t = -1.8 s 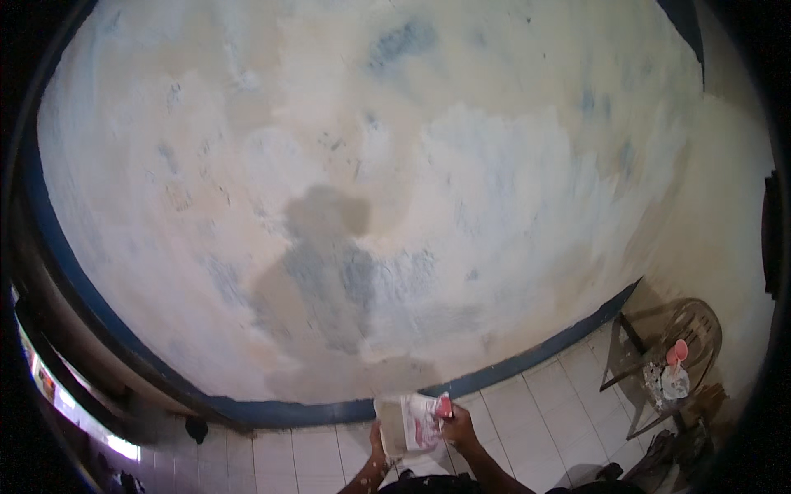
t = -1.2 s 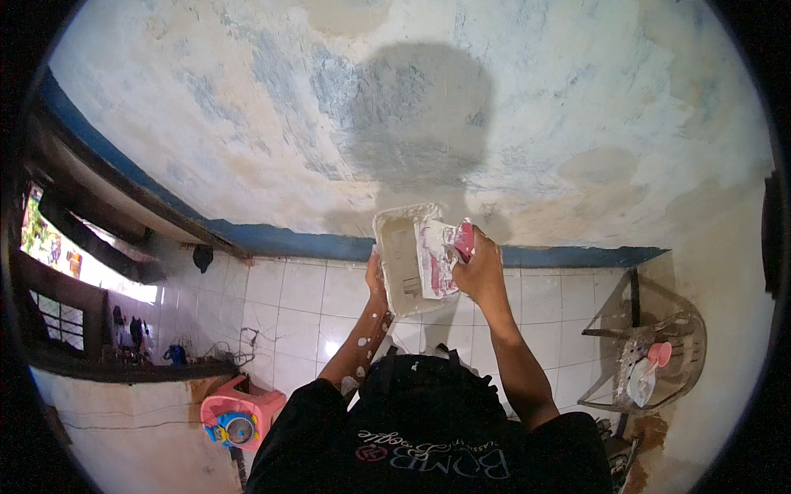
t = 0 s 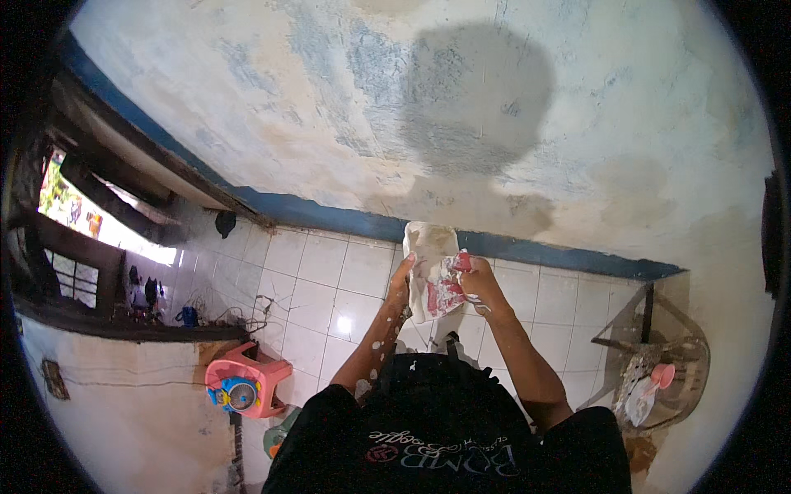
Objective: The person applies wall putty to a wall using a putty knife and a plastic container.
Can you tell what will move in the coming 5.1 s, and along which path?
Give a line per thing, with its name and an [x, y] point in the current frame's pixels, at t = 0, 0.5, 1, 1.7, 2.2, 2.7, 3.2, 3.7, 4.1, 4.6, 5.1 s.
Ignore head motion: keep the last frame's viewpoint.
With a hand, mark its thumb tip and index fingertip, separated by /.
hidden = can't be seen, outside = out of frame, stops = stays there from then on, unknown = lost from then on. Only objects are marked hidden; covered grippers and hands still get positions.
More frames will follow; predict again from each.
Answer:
red putty knife: [445, 283] [417, 248] [370, 227] [386, 141] outside outside outside outside hidden hidden hidden
white plastic putty container: [430, 266] [381, 250] [339, 218] [322, 215] [310, 225] [314, 223] [315, 218] [319, 224] [323, 230] [308, 222] [309, 216]
left hand: [411, 254]/[430, 251] [356, 233]/[383, 232] [325, 197]/[352, 201] [301, 194]/[329, 193] [290, 207]/[316, 205] [289, 207]/[316, 205] [294, 202]/[321, 200] unknown
right hand: [453, 276]/[445, 268] [423, 246]/[428, 240] [378, 224]/[387, 215] [397, 155]/[402, 148] outside outside outside outside outside outside outside

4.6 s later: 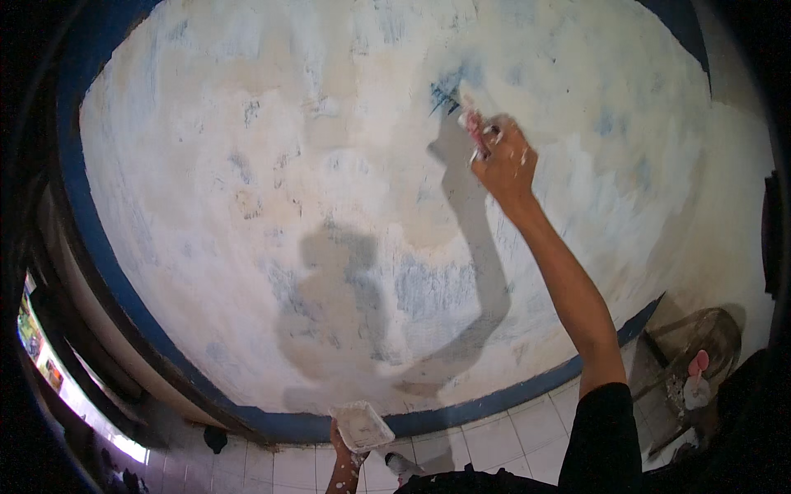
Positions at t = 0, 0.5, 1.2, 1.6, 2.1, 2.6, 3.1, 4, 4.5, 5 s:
red putty knife: [472, 121] [435, 120] [399, 176] [519, 110] [405, 233] [424, 258] [414, 285] [456, 214] [506, 125] [506, 141]
right hand: [478, 163]/[472, 136] [445, 147]/[447, 132] [424, 190]/[420, 177] [514, 145]/[517, 129] [425, 249]/[421, 224] [442, 269]/[439, 253] [428, 290]/[420, 278] [460, 257]/[454, 237] [502, 161]/[504, 137] [502, 175]/[502, 152]

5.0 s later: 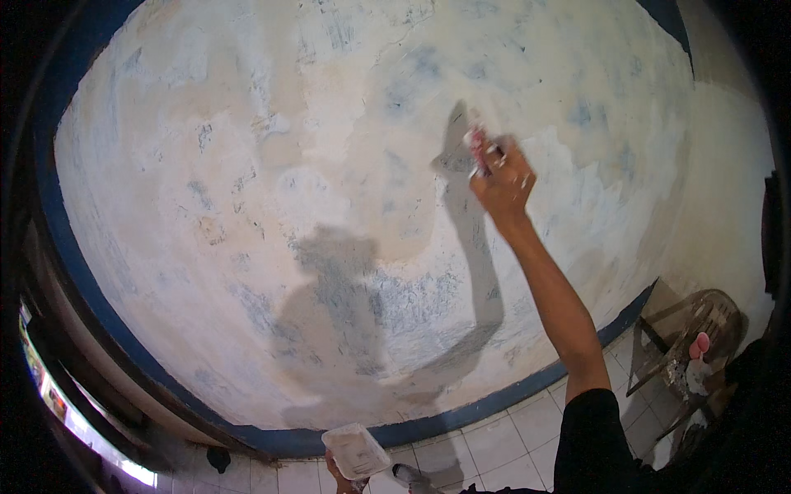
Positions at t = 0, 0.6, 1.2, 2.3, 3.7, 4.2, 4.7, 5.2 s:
red putty knife: [477, 138] [454, 127] [419, 122] [338, 271] [407, 277] [434, 288] [385, 320] [404, 327]
right hand: [475, 176]/[473, 151] [456, 164]/[455, 146] [433, 143]/[427, 126] [356, 290]/[342, 261] [417, 296]/[406, 287] [435, 313]/[434, 296] [395, 330]/[381, 318] [412, 343]/[395, 329]

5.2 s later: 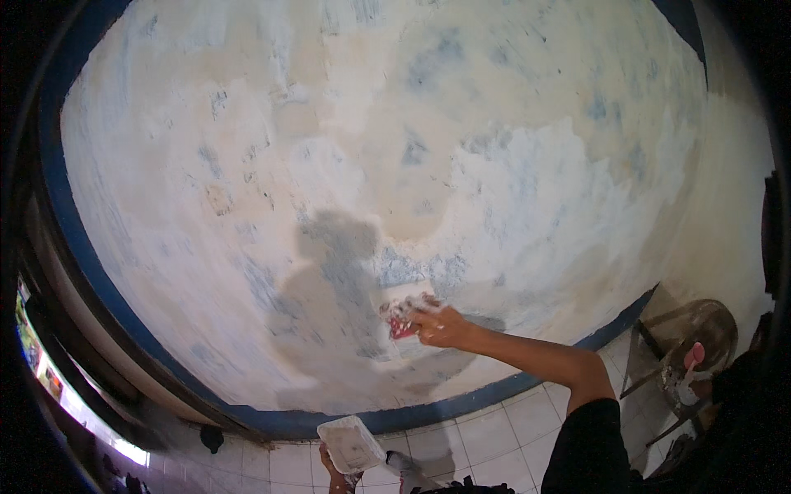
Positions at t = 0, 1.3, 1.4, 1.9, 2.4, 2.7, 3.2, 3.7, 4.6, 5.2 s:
red putty knife: [407, 310] [429, 158] [402, 230] [478, 161] [406, 256] [390, 224] [485, 157] [454, 266] [456, 208] [441, 216]
right hand: [414, 326]/[398, 311] [439, 200]/[427, 178] [410, 253]/[397, 237] [471, 199]/[472, 180] [418, 271]/[405, 250] [403, 252]/[393, 236] [489, 186]/[490, 159] [458, 272]/[452, 262] [465, 235]/[457, 219] [457, 231]/[455, 207]

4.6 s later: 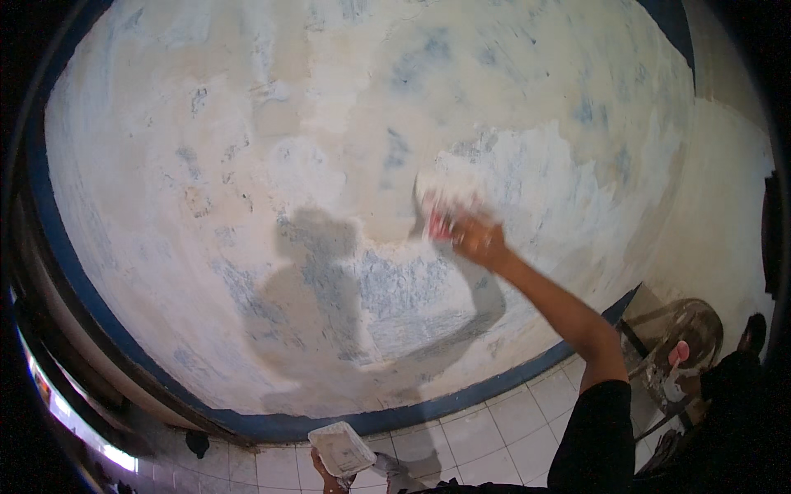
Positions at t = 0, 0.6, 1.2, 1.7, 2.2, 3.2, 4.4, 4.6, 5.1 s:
red putty knife: [445, 210] [429, 218] [450, 163] [429, 198] [393, 224] [441, 189] [438, 415] [426, 420] [424, 427]
white plastic putty container: [337, 449] [335, 450] hidden hidden [331, 459] [327, 457] [406, 427] [409, 431] [420, 430]
right hand: [454, 237]/[446, 221] [446, 233]/[443, 209] [461, 195]/[463, 170] [422, 251]/[422, 216] [401, 263]/[385, 252] [436, 236]/[433, 217] [453, 418]/[452, 406] [440, 426]/[438, 413] [430, 433]/[430, 421]

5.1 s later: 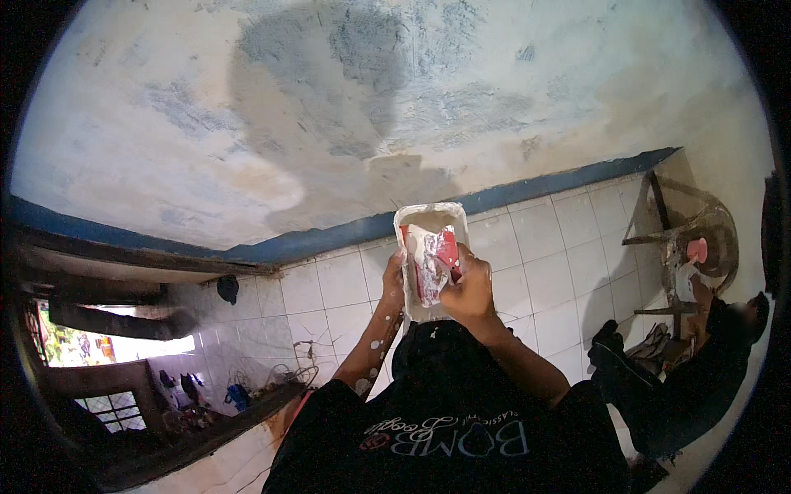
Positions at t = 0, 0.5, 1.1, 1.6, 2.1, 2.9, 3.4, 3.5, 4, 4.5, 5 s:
red putty knife: [434, 261] [446, 265] [449, 266] [444, 280] [456, 276] [457, 290] [455, 212] [430, 173] outside outside outside
white plastic putty container: [430, 257] [437, 272] [433, 270] [433, 256] [423, 265] [430, 260] [409, 267] [394, 269] [301, 275] [268, 269] [264, 273]
left hand: [394, 250]/[419, 239] [407, 252]/[430, 242] [405, 251]/[427, 249] [409, 245]/[430, 241] [394, 251]/[419, 248] [412, 244]/[430, 240] [374, 255]/[400, 243] [359, 258]/[386, 244] [269, 272]/[293, 256] [242, 261]/[264, 247] [239, 267]/[259, 254]
right hand: [442, 270]/[443, 251] [454, 260]/[451, 248] [455, 261]/[453, 251] [453, 272]/[450, 266] [467, 267]/[463, 263] [475, 281]/[468, 274] [469, 220]/[463, 207] [450, 180]/[442, 165] [195, 26]/[191, 5] [219, 25]/outside [183, 8]/outside

